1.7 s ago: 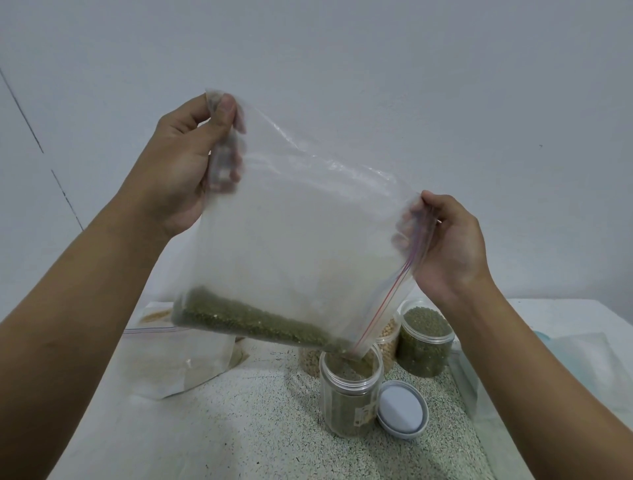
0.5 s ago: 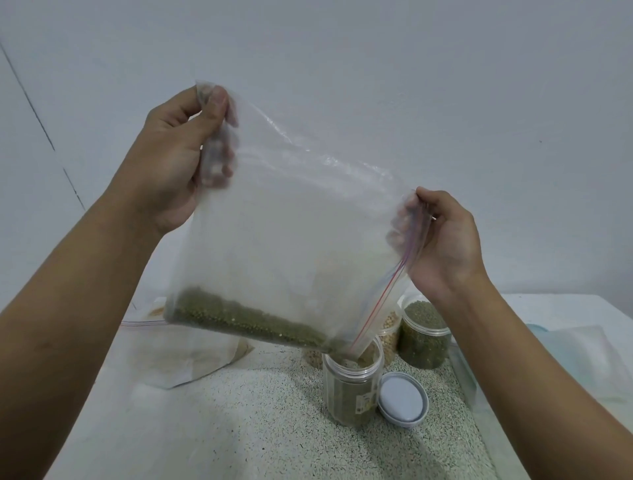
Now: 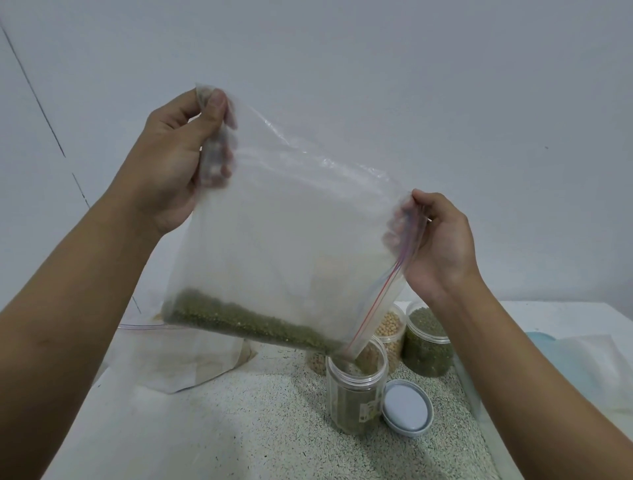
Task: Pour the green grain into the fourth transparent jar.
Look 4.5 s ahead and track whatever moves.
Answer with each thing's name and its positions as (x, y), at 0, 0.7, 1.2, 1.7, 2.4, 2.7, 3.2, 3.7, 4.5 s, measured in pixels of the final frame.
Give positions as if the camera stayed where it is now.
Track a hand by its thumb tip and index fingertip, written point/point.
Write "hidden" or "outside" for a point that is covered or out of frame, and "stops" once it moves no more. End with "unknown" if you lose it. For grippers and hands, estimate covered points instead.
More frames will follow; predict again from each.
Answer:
clear zip bag with red seal: (293, 242) (297, 241) (305, 247) (310, 250) (301, 246) (296, 246) (300, 243) (310, 242) (309, 249)
left hand: (226, 91)/(231, 122) (234, 95)/(239, 124) (245, 105)/(250, 133) (250, 108)/(254, 135) (242, 97)/(246, 127) (239, 99)/(242, 126) (246, 97)/(249, 127) (257, 98)/(259, 130) (257, 101)/(262, 130)
right hand: (408, 194)/(415, 206) (409, 197)/(413, 207) (418, 200)/(423, 211) (423, 208)/(430, 218) (417, 204)/(428, 217) (410, 204)/(417, 214) (412, 201)/(418, 212) (420, 202)/(426, 210) (424, 210)/(438, 223)

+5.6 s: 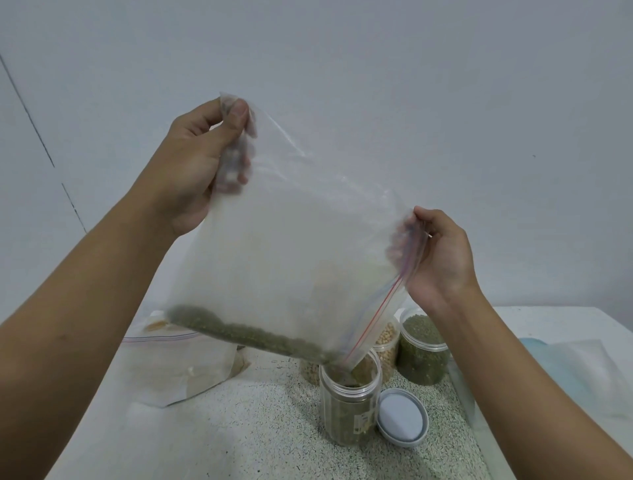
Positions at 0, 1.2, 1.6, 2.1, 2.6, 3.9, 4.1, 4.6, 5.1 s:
clear zip bag with red seal: (298, 251) (315, 250) (312, 252) (305, 255) (305, 262) (306, 260) (314, 260) (329, 275) (324, 266)
left hand: (246, 103)/(251, 132) (273, 107)/(276, 136) (269, 107)/(272, 136) (260, 109)/(257, 148) (259, 135)/(240, 162) (273, 160)/(243, 186) (289, 157)/(257, 185) (317, 166)/(288, 193) (319, 173)/(290, 199)
right hand: (409, 211)/(416, 220) (428, 213)/(437, 222) (426, 216)/(436, 224) (416, 215)/(424, 230) (418, 220)/(421, 245) (428, 221)/(417, 239) (434, 224)/(427, 251) (440, 236)/(445, 264) (438, 244)/(441, 272)

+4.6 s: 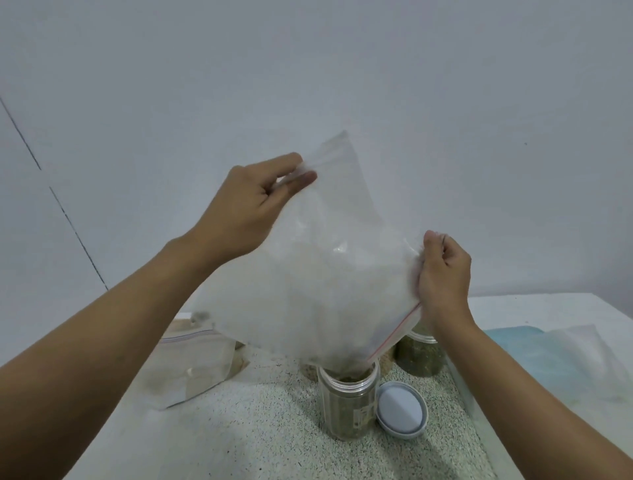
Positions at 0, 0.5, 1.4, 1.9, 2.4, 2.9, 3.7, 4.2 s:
clear zip bag with red seal: (323, 270) (318, 262) (316, 265) (325, 291) (333, 288) (334, 289) (329, 296) (316, 298)
left hand: (306, 161)/(278, 189) (309, 168)/(281, 195) (302, 184)/(283, 201) (249, 262)/(228, 286) (294, 232)/(253, 251) (286, 217)/(247, 248) (258, 244)/(242, 267) (229, 284)/(209, 319)
right hand: (434, 227)/(439, 255) (431, 236)/(435, 263) (429, 237)/(431, 264) (421, 249)/(421, 265) (429, 248)/(421, 269) (427, 249)/(420, 266) (414, 242)/(414, 261) (384, 230)/(393, 229)

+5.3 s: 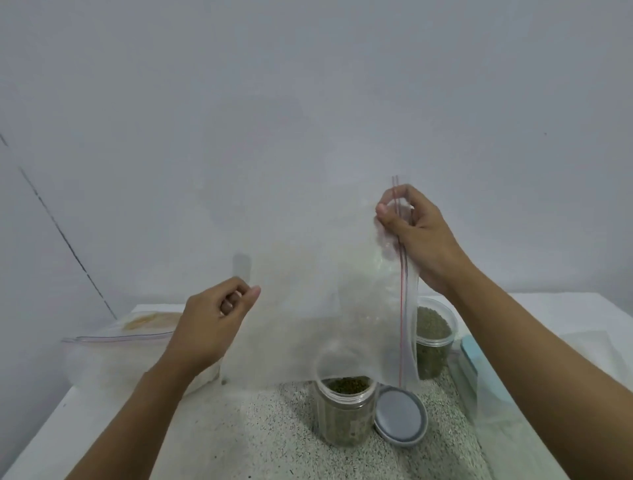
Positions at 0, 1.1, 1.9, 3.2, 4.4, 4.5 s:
clear zip bag with red seal: (321, 292) (326, 282) (323, 289) (343, 340) (458, 348) (488, 361)
left hand: (259, 288)/(249, 306) (221, 220)/(236, 231) (228, 205)/(231, 240) (274, 246)/(278, 255) (418, 232)/(427, 245) (445, 247)/(454, 258)
right hand: (378, 205)/(379, 207) (419, 249)/(419, 253) (423, 252)/(417, 249) (348, 208)/(347, 214) (516, 286)/(518, 294) (548, 289)/(551, 299)

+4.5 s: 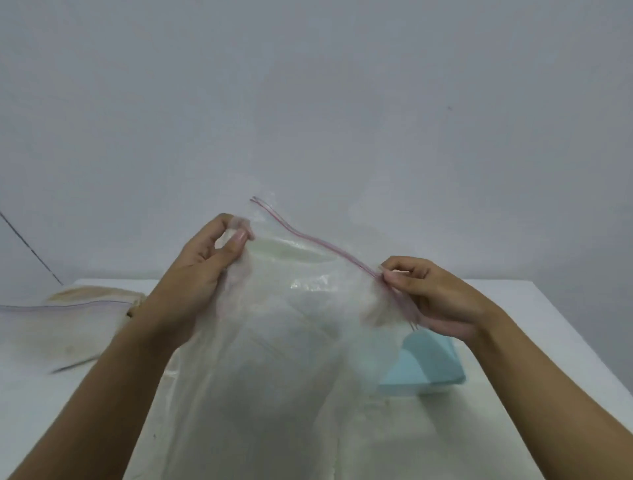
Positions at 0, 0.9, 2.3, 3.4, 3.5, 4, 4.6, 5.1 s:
clear zip bag with red seal: (277, 346) (428, 391) (424, 429) (419, 413) (419, 414) (413, 413) stops
rectangular container with light blue lid: (405, 356) (405, 356) (401, 356) (417, 333) (415, 345) (407, 349) stops
left hand: (246, 229)/(253, 240) (343, 298)/(341, 302) (372, 369)/(371, 366) (368, 326)/(359, 341) (369, 338)/(360, 352) (355, 346)/(350, 368) (201, 332)/(201, 341) (180, 338)/(172, 322)
right hand: (380, 275)/(378, 286) (476, 294)/(475, 287) (480, 335)/(481, 348) (484, 331)/(481, 340) (485, 332)/(482, 340) (459, 319)/(456, 316) (268, 343)/(269, 349) (251, 401)/(252, 370)

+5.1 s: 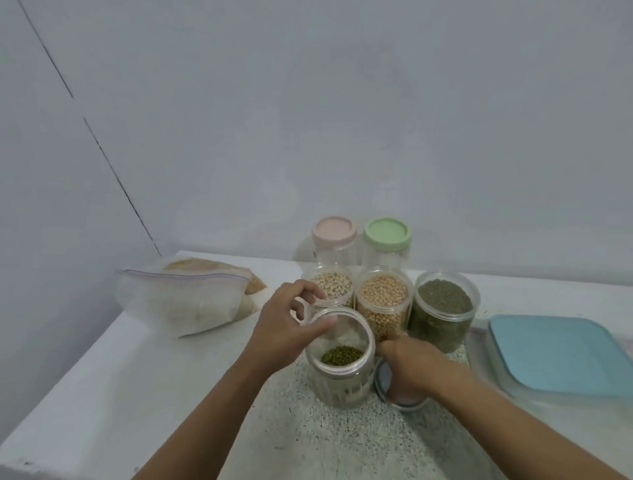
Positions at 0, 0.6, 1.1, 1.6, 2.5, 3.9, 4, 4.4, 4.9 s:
white round jar lid: (398, 384) (384, 314) (344, 315) (333, 336) (335, 324) stops
left hand: (335, 318)/(325, 301) (326, 301)/(344, 322) (335, 339)/(338, 311) (348, 380)/(348, 324) (357, 360)/(348, 313) (351, 358)/(348, 301) (352, 359)/(346, 301) (349, 356)/(353, 304) (352, 359)/(346, 305)
right hand: (386, 388)/(377, 357) (366, 318)/(379, 318) (322, 332)/(335, 324) (315, 363)/(317, 338) (333, 352)/(300, 315) (318, 344)/(305, 299) (325, 343)/(304, 299) (297, 321)/(338, 291) (342, 351)/(300, 306)

